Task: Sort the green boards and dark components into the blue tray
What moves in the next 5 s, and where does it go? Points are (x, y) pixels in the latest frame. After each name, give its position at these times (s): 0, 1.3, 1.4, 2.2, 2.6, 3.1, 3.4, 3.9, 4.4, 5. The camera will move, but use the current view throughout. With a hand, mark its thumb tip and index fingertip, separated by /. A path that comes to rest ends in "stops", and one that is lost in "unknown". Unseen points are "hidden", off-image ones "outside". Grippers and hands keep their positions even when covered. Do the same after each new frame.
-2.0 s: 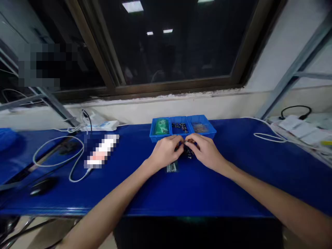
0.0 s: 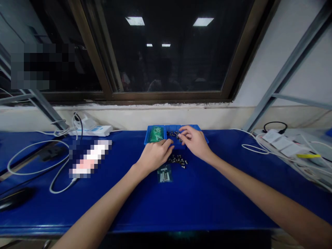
left hand: (173, 148)/(172, 145) (169, 155)/(169, 155) (169, 155)/(169, 155) (169, 155)/(170, 155) (169, 155)/(170, 155) (169, 155)/(170, 155) (169, 155)/(169, 155) (170, 153)/(170, 153) (175, 153)/(177, 151) (178, 149)/(178, 150)
right hand: (180, 135)/(179, 133) (180, 155)/(180, 157) (181, 154)/(180, 157) (181, 154)/(180, 158) (180, 155)/(180, 158) (180, 154)/(180, 158) (180, 154)/(180, 158) (181, 154)/(180, 157) (180, 153)/(179, 155) (178, 153)/(180, 154)

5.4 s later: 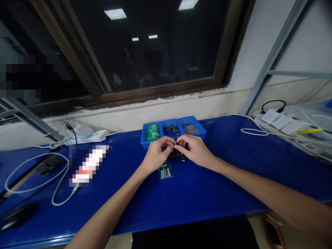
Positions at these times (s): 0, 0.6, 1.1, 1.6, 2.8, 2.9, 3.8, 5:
small dark component: (175, 143) (176, 142) (176, 142) (172, 127) hidden hidden hidden hidden
left hand: (173, 146)/(176, 144) (175, 147)/(178, 143) (176, 146)/(177, 146) (167, 139)/(168, 140) (170, 156)/(173, 154) (171, 157)/(173, 155) (167, 157)/(172, 155) (173, 147)/(175, 145)
right hand: (176, 146)/(178, 146) (176, 144)/(178, 148) (179, 142)/(175, 141) (174, 129)/(174, 129) (180, 151)/(181, 153) (180, 151)/(181, 153) (178, 150)/(179, 153) (176, 146)/(176, 150)

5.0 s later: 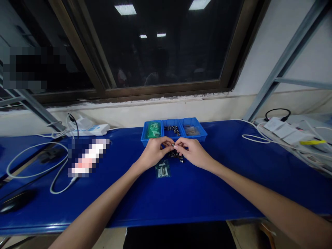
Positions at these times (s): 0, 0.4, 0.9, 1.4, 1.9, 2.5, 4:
left hand: (173, 147)/(175, 145) (175, 147)/(175, 148) (173, 144)/(173, 147) (174, 149)/(174, 149) (174, 148)/(173, 150) (172, 147)/(171, 151) (168, 151)/(173, 150)

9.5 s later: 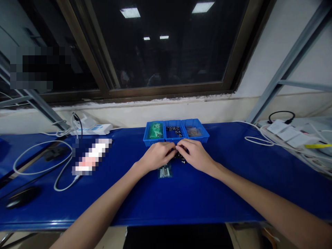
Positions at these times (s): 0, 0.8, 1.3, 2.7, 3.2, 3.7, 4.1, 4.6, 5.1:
left hand: (176, 150)/(172, 154) (175, 146)/(175, 148) (174, 146)/(172, 151) (172, 147)/(173, 148) (172, 148)/(173, 146) (171, 148)/(172, 148) (174, 157)/(172, 156) stops

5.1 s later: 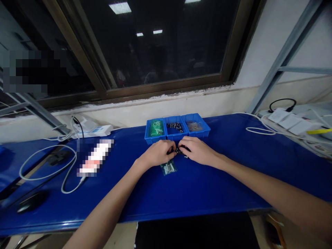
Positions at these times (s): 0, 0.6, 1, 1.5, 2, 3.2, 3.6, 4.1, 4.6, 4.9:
left hand: (176, 154)/(175, 152) (178, 142)/(177, 145) (178, 138)/(175, 148) (181, 144)/(177, 150) (177, 141)/(177, 141) (179, 144)/(176, 146) (175, 140)/(176, 138) (108, 137)/(100, 138) (107, 135)/(100, 139) (100, 141)/(99, 143)
right hand: (181, 147)/(180, 151) (180, 144)/(178, 144) (177, 144)/(176, 143) (181, 138)/(180, 143) (179, 142)/(182, 147) (180, 141)/(181, 142) (186, 126)/(184, 121) (186, 131)/(184, 130) stops

